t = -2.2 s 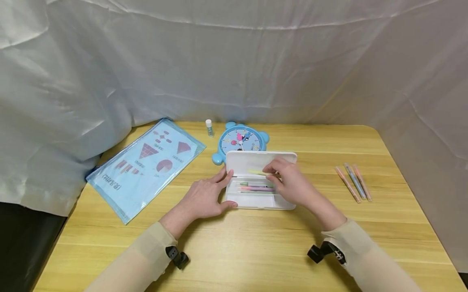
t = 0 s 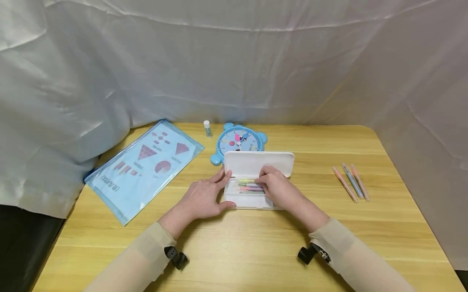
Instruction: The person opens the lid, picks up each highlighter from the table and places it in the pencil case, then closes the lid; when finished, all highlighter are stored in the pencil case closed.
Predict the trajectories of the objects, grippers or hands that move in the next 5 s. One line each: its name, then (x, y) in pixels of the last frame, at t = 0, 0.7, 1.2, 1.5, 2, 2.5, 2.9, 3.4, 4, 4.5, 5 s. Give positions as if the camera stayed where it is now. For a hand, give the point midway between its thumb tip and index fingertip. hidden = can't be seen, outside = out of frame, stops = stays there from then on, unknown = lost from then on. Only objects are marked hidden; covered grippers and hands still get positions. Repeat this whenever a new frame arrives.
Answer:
peach highlighter: (345, 184) (345, 184) (345, 184) (345, 184) (345, 184) (344, 183) (344, 184) (333, 174) (311, 165) (269, 182) (252, 197)
right hand: (259, 182) (274, 178) (307, 172) (325, 172) (345, 178) (347, 189) (345, 188) (338, 180) (317, 171) (277, 187) (258, 199)

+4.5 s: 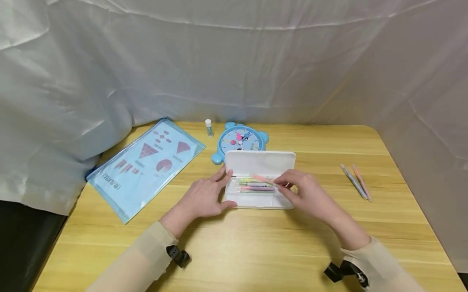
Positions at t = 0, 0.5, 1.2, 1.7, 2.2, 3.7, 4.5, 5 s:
peach highlighter: (270, 182) (253, 197) (252, 203) stops
blue highlighter: (354, 182) (354, 182) (354, 182) (354, 182) hidden (349, 181) (324, 160) (294, 162)
right hand: (277, 187) (258, 199) (258, 202) (285, 186) (321, 177) (353, 188) (329, 168) (303, 170)

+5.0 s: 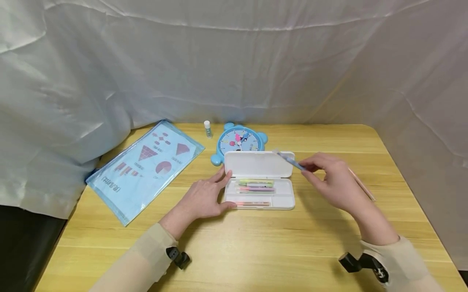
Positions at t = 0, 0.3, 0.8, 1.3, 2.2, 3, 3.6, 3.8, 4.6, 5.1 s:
blue highlighter: (292, 162) (274, 173) (256, 188) (253, 199) stops
peach highlighter: (361, 184) (361, 184) (361, 184) (361, 184) (361, 184) (361, 184) (361, 184) (360, 183) (358, 183) (339, 171)
right hand: (302, 170) (284, 178) (264, 190) (259, 200) (264, 195) (309, 171) (348, 177) (357, 185) (359, 188) (344, 175)

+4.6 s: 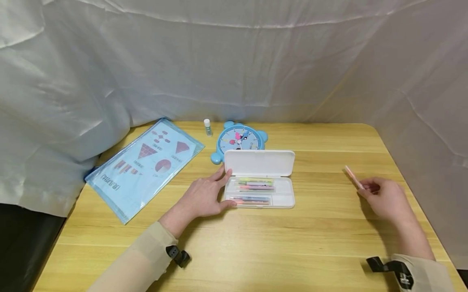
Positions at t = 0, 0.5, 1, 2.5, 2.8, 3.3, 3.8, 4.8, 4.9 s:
peach highlighter: (358, 182) (340, 170) (318, 166) (257, 190) (253, 195) stops
right hand: (359, 187) (344, 174) (323, 171) (261, 190) (257, 194) (256, 197) (256, 195) (294, 142) (297, 141)

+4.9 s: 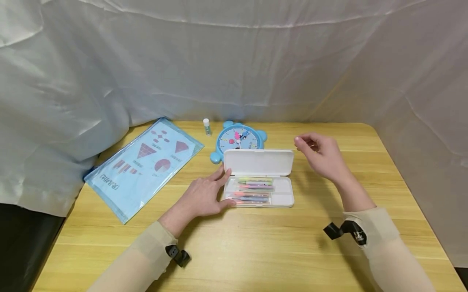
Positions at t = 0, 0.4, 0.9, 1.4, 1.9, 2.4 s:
right hand: (296, 140) (295, 150) (291, 160) (290, 160) (291, 162) (292, 169)

